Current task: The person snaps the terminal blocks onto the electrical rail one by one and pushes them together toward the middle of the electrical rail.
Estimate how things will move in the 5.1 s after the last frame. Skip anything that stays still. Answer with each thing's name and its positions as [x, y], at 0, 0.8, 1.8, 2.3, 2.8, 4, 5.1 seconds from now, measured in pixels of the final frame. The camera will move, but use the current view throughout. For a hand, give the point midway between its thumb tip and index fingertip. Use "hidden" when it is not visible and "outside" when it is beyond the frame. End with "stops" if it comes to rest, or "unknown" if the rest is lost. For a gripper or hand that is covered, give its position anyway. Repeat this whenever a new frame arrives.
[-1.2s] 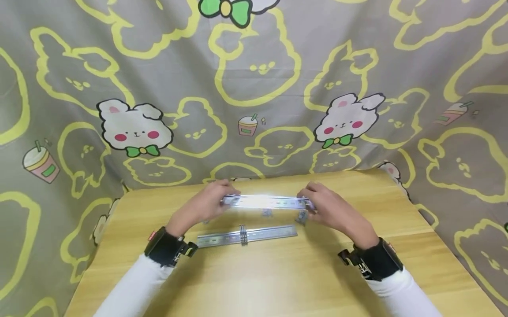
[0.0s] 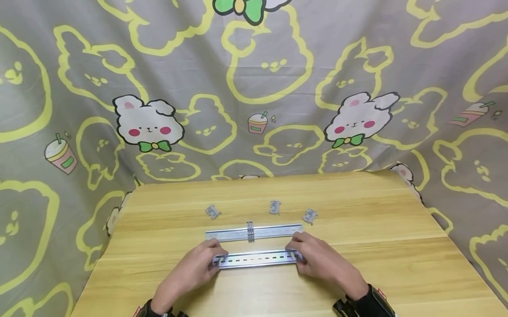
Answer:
gray terminal block: [212, 211] [212, 211] [212, 211] [212, 211] [209, 214] [226, 214] [302, 238]
left hand: [224, 263] [223, 255] stops
right hand: [293, 259] [289, 251] [268, 232] [217, 213] [211, 214] [223, 216] [302, 235]

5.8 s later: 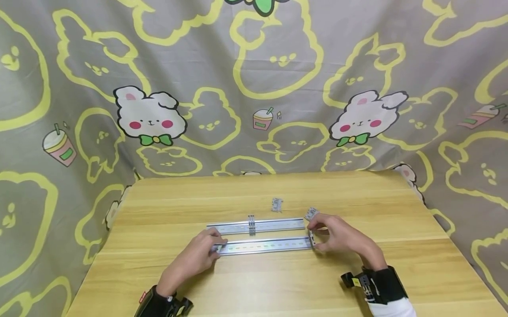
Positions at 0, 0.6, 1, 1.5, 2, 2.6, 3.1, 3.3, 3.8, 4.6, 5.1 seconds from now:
gray terminal block: [312, 241] [313, 241] [313, 240] [309, 239] [296, 241] [275, 244] [263, 247] [259, 247] stops
right hand: [314, 241] [315, 242] [315, 241] [312, 241] [297, 243] [275, 246] [262, 248] [258, 249] [255, 249] [272, 217] [275, 206]

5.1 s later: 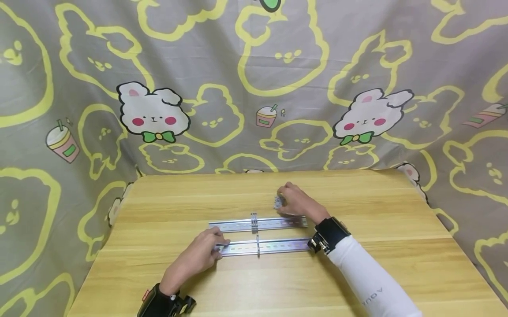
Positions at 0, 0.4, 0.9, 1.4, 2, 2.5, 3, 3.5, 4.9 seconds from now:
gray terminal block: [279, 203] [278, 202] [285, 202] [304, 219] [317, 240] [318, 241] [313, 240] [301, 242] [267, 244]
right hand: [278, 204] [276, 207] [283, 204] [303, 222] [319, 240] [320, 245] [316, 245] [302, 246] [267, 247]

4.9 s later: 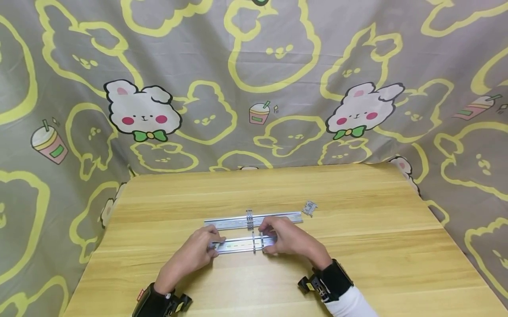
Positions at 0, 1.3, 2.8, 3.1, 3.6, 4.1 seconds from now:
gray terminal block: [310, 208] [310, 208] [313, 211] [313, 219] [314, 230] [311, 236]
right hand: [262, 244] [264, 236] [312, 213] [312, 222] [316, 232] [314, 239]

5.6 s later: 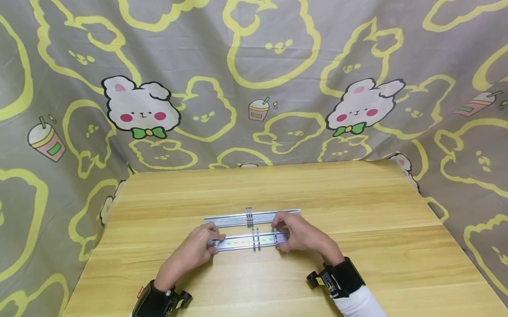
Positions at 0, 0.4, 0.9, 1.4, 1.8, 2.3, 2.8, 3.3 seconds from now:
gray terminal block: [276, 238] [268, 238] [260, 239] [256, 239] stops
right hand: [277, 240] [268, 241] [261, 241] [256, 242] [254, 242] [268, 239] [287, 239] [288, 240]

